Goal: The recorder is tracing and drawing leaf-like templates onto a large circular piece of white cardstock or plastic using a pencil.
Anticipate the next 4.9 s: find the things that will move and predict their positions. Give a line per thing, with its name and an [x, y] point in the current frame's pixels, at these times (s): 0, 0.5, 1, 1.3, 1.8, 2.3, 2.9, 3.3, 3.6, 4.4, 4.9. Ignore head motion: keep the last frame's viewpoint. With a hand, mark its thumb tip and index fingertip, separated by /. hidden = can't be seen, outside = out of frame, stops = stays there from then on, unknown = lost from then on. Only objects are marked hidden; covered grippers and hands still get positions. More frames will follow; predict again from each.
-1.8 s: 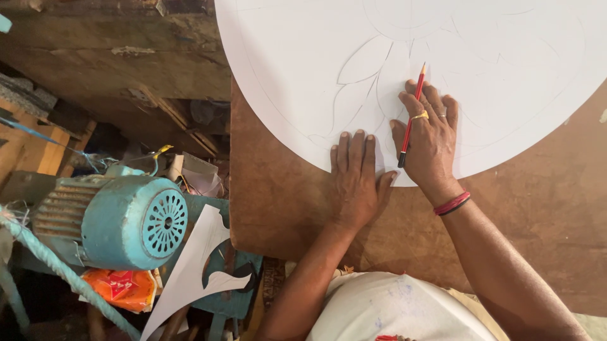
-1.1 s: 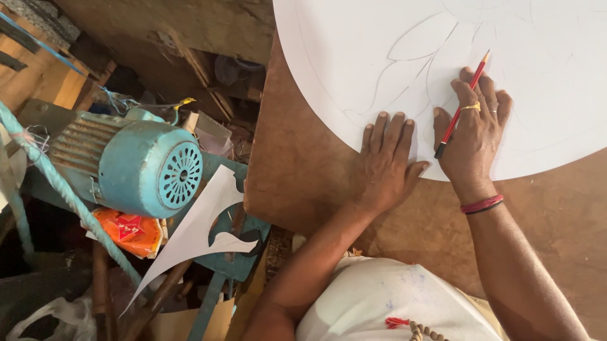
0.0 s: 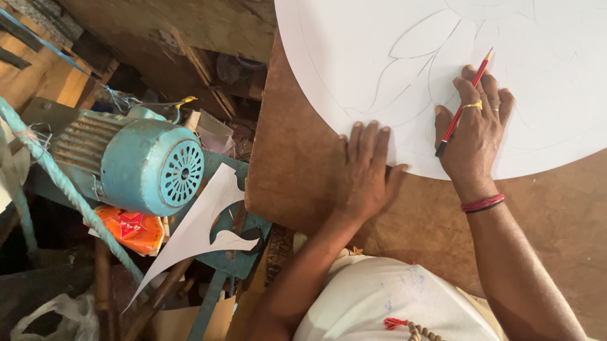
red pencil: [465, 102] [465, 103] [465, 102] [465, 101] [467, 100] [466, 98] [433, 103] [428, 87] [423, 89] [389, 110] [403, 111]
left hand: [407, 165]/[384, 129] [399, 164]/[375, 129] [400, 165]/[374, 129] [400, 164]/[374, 129] [412, 163]/[392, 125] [426, 160]/[407, 118] [426, 159]/[406, 120] [423, 159]/[406, 117] [424, 160]/[407, 117] [418, 158]/[406, 130] [416, 158]/[405, 126]
right hand: [441, 112]/[458, 88] [442, 112]/[458, 88] [440, 112]/[458, 88] [441, 111]/[458, 87] [443, 110]/[458, 86] [445, 108]/[458, 85] [406, 102]/[401, 98] [404, 87]/[402, 86] [397, 91]/[399, 91] [368, 112]/[370, 106] [380, 109]/[379, 102]

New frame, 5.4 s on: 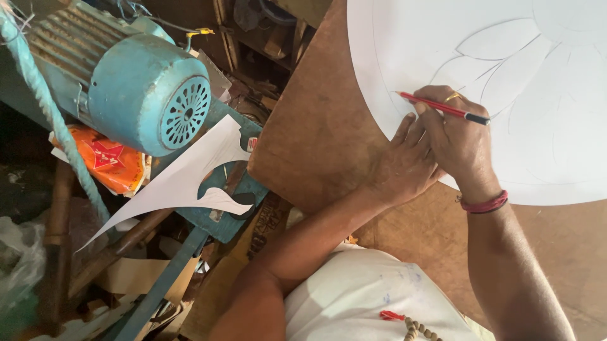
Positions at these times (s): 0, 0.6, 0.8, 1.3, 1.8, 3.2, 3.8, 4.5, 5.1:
red pencil: [442, 107] [439, 103] [437, 106] [538, 118] [529, 116] [458, 132] [452, 133] [531, 121] [555, 145]
left hand: [449, 169]/[443, 139] [450, 166]/[446, 139] [448, 167]/[445, 139] [450, 164]/[455, 122] [413, 96]/[456, 73] [407, 88]/[456, 63] [407, 93]/[457, 64] [407, 94]/[456, 68] [423, 77]/[457, 68]
right hand: [421, 103]/[422, 95] [414, 103]/[416, 93] [413, 106]/[415, 98] [514, 107]/[501, 108] [505, 105]/[495, 105] [433, 127]/[435, 122] [432, 128]/[433, 124] [501, 119]/[503, 116] [528, 132]/[525, 129]

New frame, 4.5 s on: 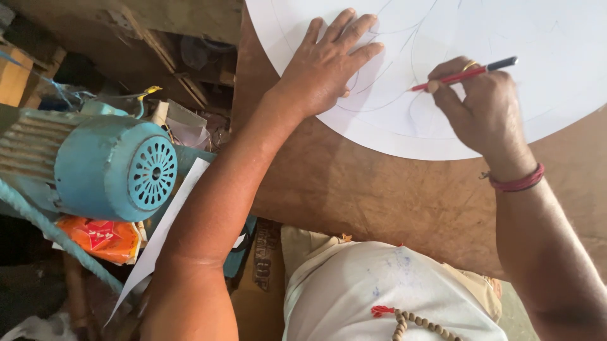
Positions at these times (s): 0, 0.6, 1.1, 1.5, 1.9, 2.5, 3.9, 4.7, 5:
red pencil: [462, 76] [497, 92] [477, 91] [483, 95] [495, 77] [492, 84] [464, 108] [474, 128] [477, 133]
left hand: [345, 86]/[379, 48] [351, 66]/[380, 47] [363, 65]/[416, 52] [359, 70]/[416, 57] [360, 70]/[419, 62] [389, 111]/[417, 66] [414, 113]/[435, 77] [408, 101]/[432, 79] [410, 102]/[433, 79]
right hand: [433, 83]/[435, 80] [466, 87]/[463, 85] [447, 86]/[450, 83] [452, 91]/[454, 92] [462, 77]/[461, 82] [460, 80]/[464, 80] [436, 110]/[439, 106] [449, 129]/[449, 124] [451, 133]/[452, 127]

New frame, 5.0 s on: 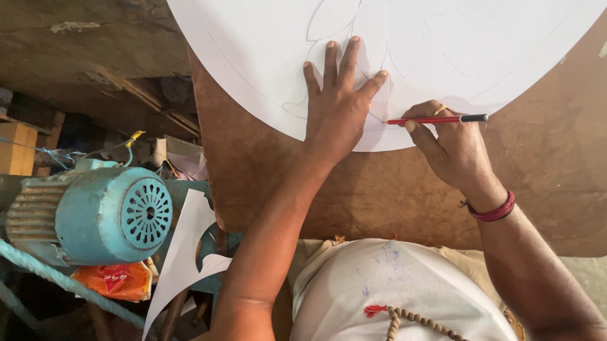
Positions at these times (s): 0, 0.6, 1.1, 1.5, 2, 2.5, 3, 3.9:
red pencil: [435, 119] [438, 125] [436, 127] [437, 127] [437, 129] [469, 130] [486, 126] [479, 133]
large round white sheet: [387, 43] [387, 43] [387, 43] [387, 43] [387, 43] [387, 43] [391, 28] outside
left hand: [367, 101]/[382, 76] [368, 102]/[382, 74] [368, 102]/[381, 76] [369, 102]/[381, 76] [368, 103]/[380, 75] [358, 95]/[372, 69] [310, 115]/[314, 84] [230, 76]/[197, 44]
right hand: [410, 125]/[411, 118] [411, 127]/[413, 121] [411, 131]/[412, 125] [410, 130]/[412, 123] [411, 132]/[412, 124] [442, 128]/[440, 123] [460, 123]/[455, 118] [461, 122]/[456, 107]

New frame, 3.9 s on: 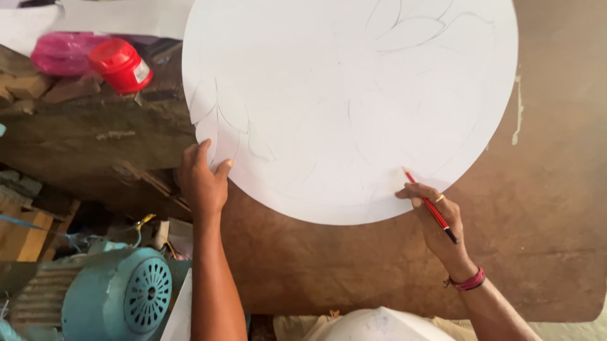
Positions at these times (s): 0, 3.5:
red pencil: [431, 207] outside
large round white sheet: [349, 81] [447, 175]
large brown board: [398, 237] [279, 139]
left hand: [231, 163]/[208, 141] [519, 213]/[534, 206]
right hand: [416, 198]/[409, 186] outside

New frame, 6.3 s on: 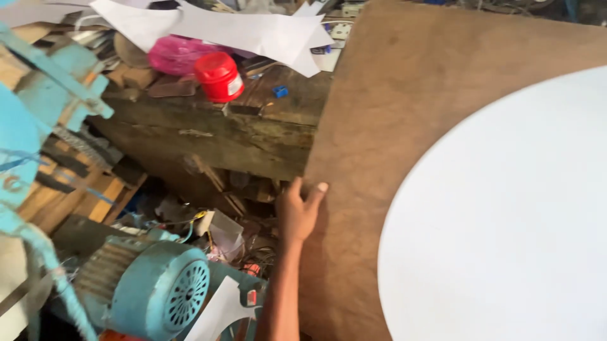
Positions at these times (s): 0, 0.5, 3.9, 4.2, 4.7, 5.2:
red pencil: hidden outside hidden outside [575, 259] [574, 257]
large round white sheet: hidden [482, 188] [485, 215] [465, 201] [454, 198] [455, 198]
large brown board: [417, 133] [301, 226] [451, 334] stops
left hand: [327, 186]/[312, 187] [224, 211]/[213, 208] [291, 119]/[282, 100] [290, 137]/[268, 124] [262, 123]/[252, 145] [264, 129]/[261, 132]

